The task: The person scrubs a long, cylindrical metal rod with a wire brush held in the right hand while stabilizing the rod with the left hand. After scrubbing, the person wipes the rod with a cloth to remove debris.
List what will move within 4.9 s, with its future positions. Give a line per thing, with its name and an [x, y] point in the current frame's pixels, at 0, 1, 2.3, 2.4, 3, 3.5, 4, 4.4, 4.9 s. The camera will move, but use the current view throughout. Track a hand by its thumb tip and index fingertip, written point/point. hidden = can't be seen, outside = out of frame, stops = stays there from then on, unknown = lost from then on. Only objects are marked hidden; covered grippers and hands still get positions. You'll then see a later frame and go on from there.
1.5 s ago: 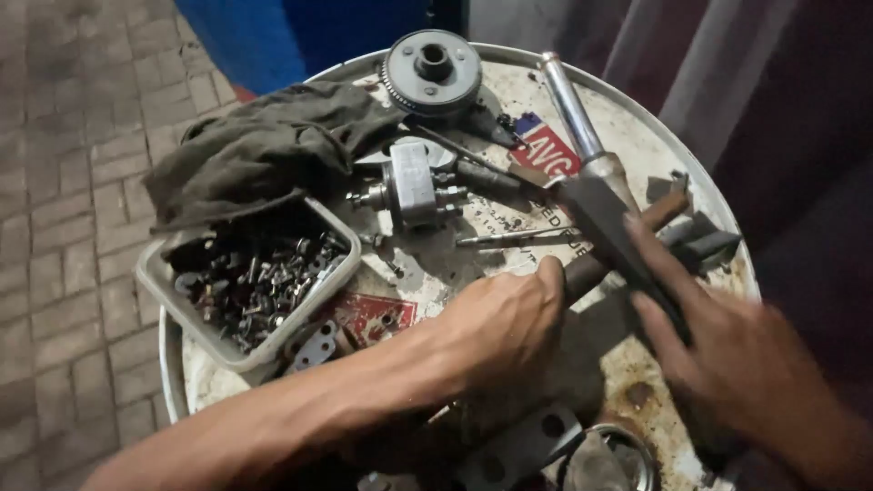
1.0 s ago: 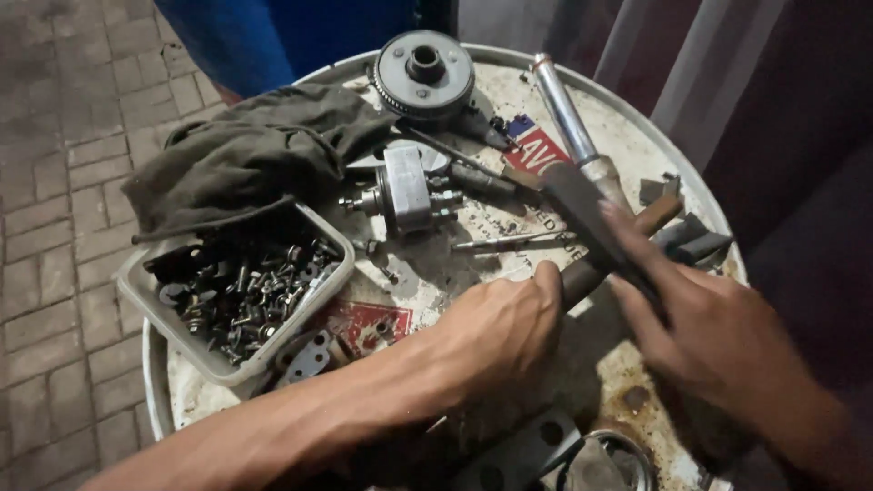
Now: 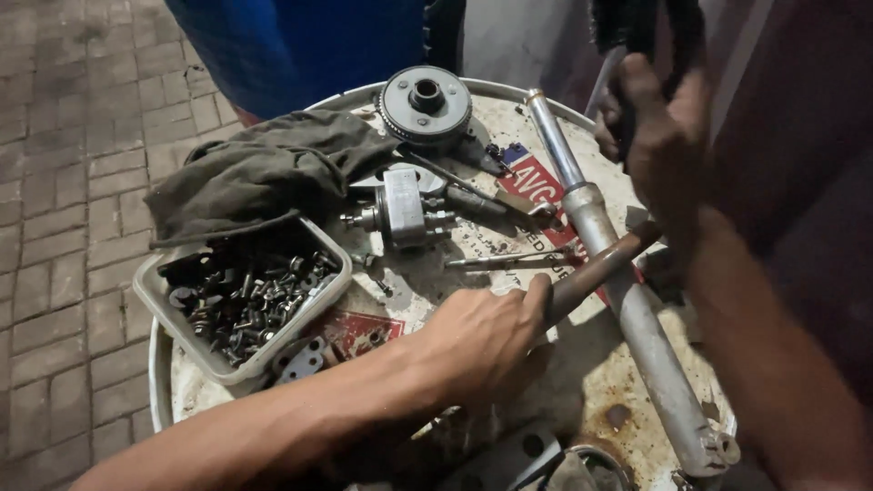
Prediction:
black wire brush: [628, 55] [683, 63] [692, 89] [683, 89] [674, 80] [676, 76] [696, 102] [700, 102] [719, 83]
dark gray-green cloth: [259, 175] [259, 175] [464, 215] [469, 218] [467, 227] [471, 228] [522, 209] [513, 223] [515, 211]
long dark rusty metal rod: [570, 291] [649, 241] stops
left hand: [543, 341]/[531, 303] [365, 221]/[427, 168] [588, 338]/[616, 300] [605, 334]/[626, 277] [564, 345]/[583, 326] [570, 343]/[588, 314] [625, 306]/[666, 267] [611, 402]/[598, 301] [640, 267]/[674, 209]
right hand: [627, 59]/outside [685, 72]/[685, 85] [693, 65]/[679, 106] [682, 69]/[683, 88] [663, 83]/[688, 41] [670, 78]/[693, 32] [710, 65]/[703, 96] [723, 55]/[716, 68] [724, 64]/[736, 45]

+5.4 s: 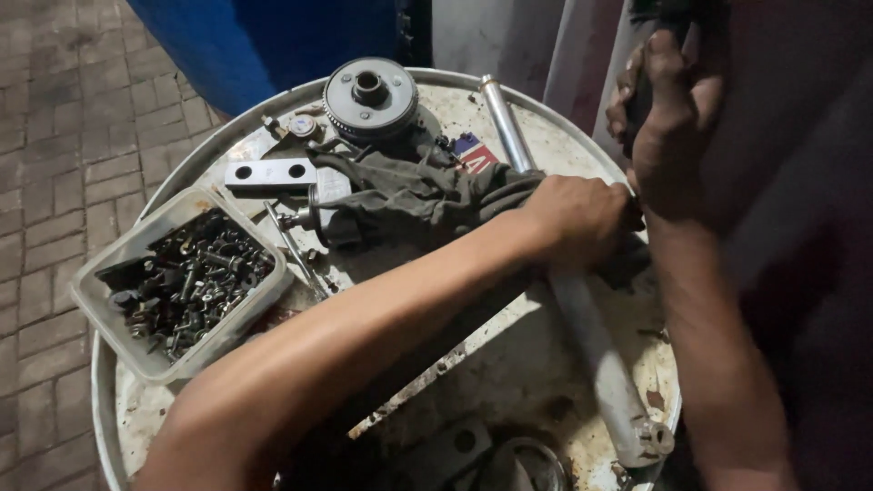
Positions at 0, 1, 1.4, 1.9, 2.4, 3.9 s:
black wire brush: [652, 34] [682, 75] [672, 82] [690, 63] [708, 57] [624, 60]
dark gray-green cloth: [457, 195] [420, 189] [436, 197] [416, 187] [350, 163] [306, 157]
long dark rusty metal rod: [457, 325] [457, 325] [457, 325] [457, 325] [457, 325] [451, 302]
left hand: [622, 214]/[614, 210] [568, 247]/[575, 218] [598, 202]/[583, 192] [576, 120]/[581, 114] [296, 60]/[302, 28] [406, 338]/[340, 347]
right hand: [658, 37]/[659, 58] [720, 11]/[682, 66] [708, 20]/[691, 54] [716, 19]/[687, 47] [765, 23]/[678, 82] [660, 63]/[598, 114]

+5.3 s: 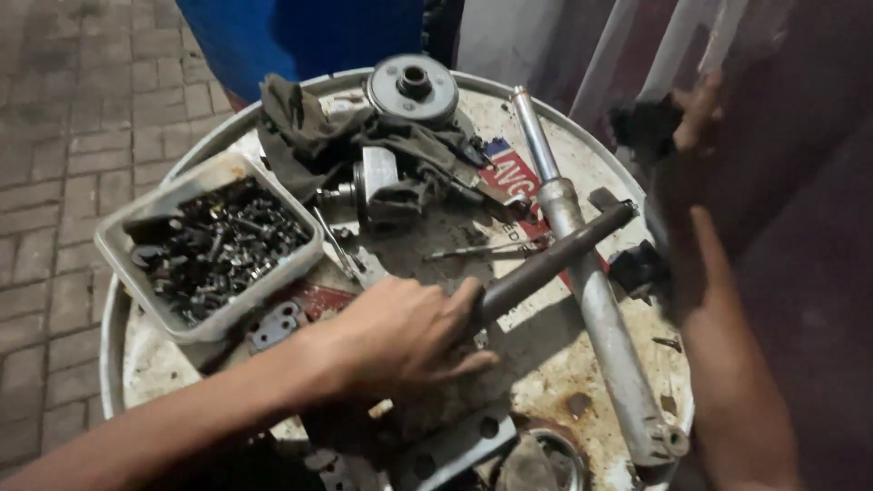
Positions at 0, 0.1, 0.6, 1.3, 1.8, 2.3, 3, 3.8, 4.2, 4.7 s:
black wire brush: [651, 136] [656, 124] [630, 165] [613, 229] [603, 238] [590, 261] [639, 226] [587, 279] [573, 277] [605, 220]
left hand: [498, 359]/[459, 312] [495, 360]/[460, 324] [483, 361]/[478, 306] [476, 359]/[475, 287] [462, 348]/[476, 293] [457, 352]/[471, 301] [461, 333]/[470, 301] [455, 351]/[469, 313] [454, 344]/[469, 299] [454, 331]/[466, 307]
right hand: [720, 84]/[649, 111] [729, 78]/[661, 135] [695, 95]/[623, 151] [604, 181]/[642, 198] [597, 183]/[650, 200] [575, 198]/[610, 218] [654, 156]/[680, 193] [605, 215]/[613, 250] [577, 216]/[589, 238] [619, 153]/[625, 177]

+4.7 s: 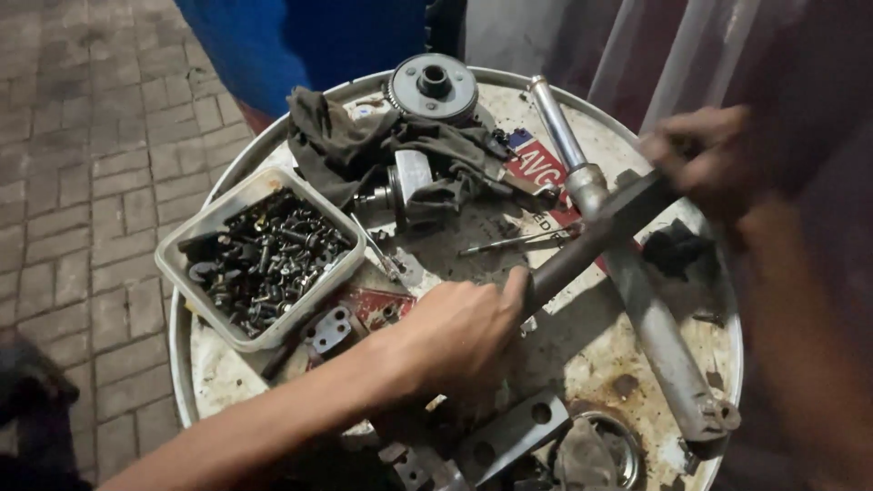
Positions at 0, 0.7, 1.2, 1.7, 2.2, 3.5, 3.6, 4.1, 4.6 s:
black wire brush: [636, 205] [646, 206] [648, 154] [695, 180] [598, 191] [621, 202] [581, 175] [591, 184] [591, 185]
left hand: [499, 324]/[507, 300] [490, 333]/[506, 294] [511, 341]/[504, 299] [508, 337]/[523, 287] [494, 335]/[519, 292] [497, 318]/[515, 287] [499, 321]/[514, 290] [488, 325]/[513, 292] [486, 324]/[514, 285]
right hand: [647, 138]/[654, 160] [665, 158]/[674, 184] [676, 116]/[675, 125] [698, 226]/[703, 160] [608, 239]/[591, 162] [634, 247]/[617, 173] [594, 224]/[576, 151] [608, 235]/[593, 162] [610, 239]/[592, 161]

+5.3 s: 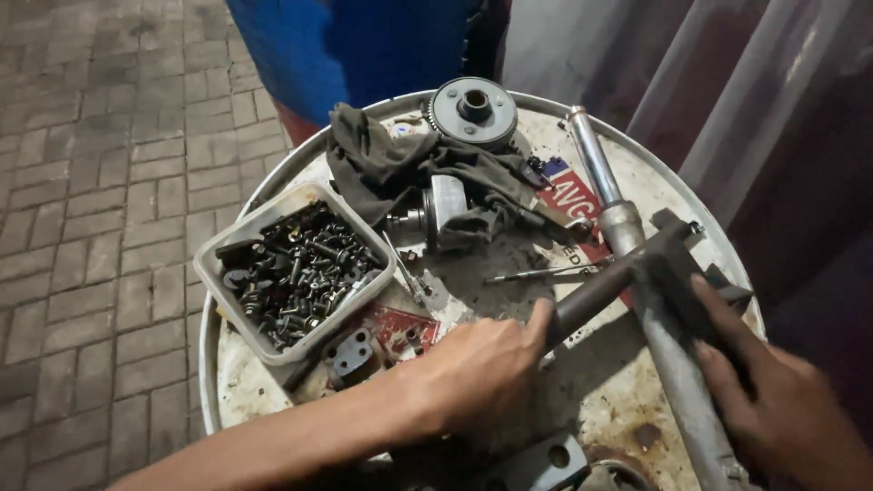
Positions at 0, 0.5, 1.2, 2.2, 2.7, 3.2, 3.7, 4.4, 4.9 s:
black wire brush: [685, 303] [691, 296] [768, 288] [633, 218] [668, 242] [673, 253] [662, 254] [710, 306] [712, 312]
left hand: [512, 361]/[539, 318] [520, 369]/[546, 322] [508, 397]/[546, 312] [513, 402]/[546, 315] [515, 403]/[554, 317] [518, 396]/[553, 336] [518, 399]/[553, 319] [523, 416]/[553, 326] [519, 402]/[554, 320]
right hand: [703, 357]/[699, 282] [709, 362]/[703, 282] [758, 351]/[816, 252] [649, 278]/[641, 202] [686, 305]/[678, 227] [684, 313]/[680, 234] [682, 319]/[674, 241] [728, 376]/[720, 298] [733, 382]/[726, 305]

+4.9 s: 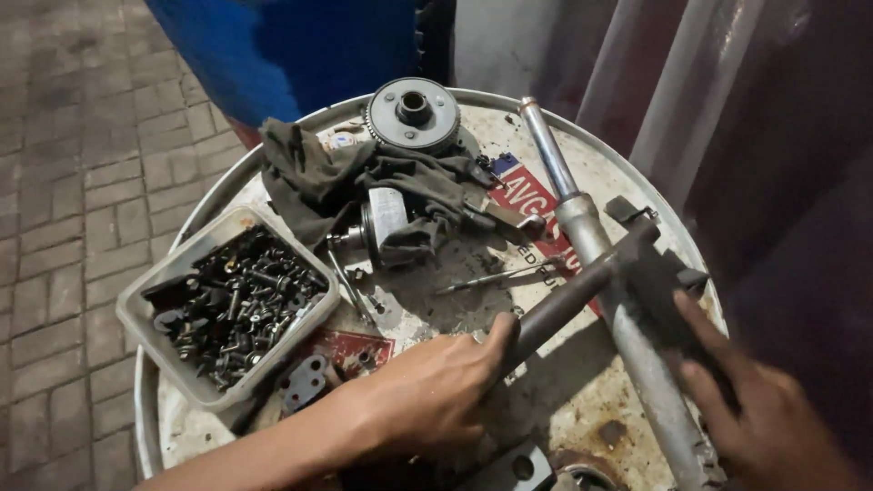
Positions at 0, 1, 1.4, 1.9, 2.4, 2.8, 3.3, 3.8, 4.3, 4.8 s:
black wire brush: [666, 303] [661, 310] [649, 305] [660, 303] [645, 306] [644, 300] [646, 287] [642, 312] [647, 316] [643, 324]
left hand: [476, 418]/[507, 328] [478, 420]/[509, 344] [484, 431]/[504, 349] [483, 427]/[508, 332] [481, 417]/[502, 347] [479, 414]/[511, 334] [475, 417]/[511, 324] [473, 415]/[510, 331] [474, 426]/[511, 322] [485, 396]/[507, 341]
right hand: [690, 373]/[680, 295] [683, 384]/[680, 304] [676, 371]/[666, 294] [687, 371]/[678, 291] [664, 376]/[657, 298] [674, 363]/[660, 286] [664, 360]/[660, 277] [663, 392]/[656, 306] [674, 394]/[664, 312] [669, 395]/[662, 315]

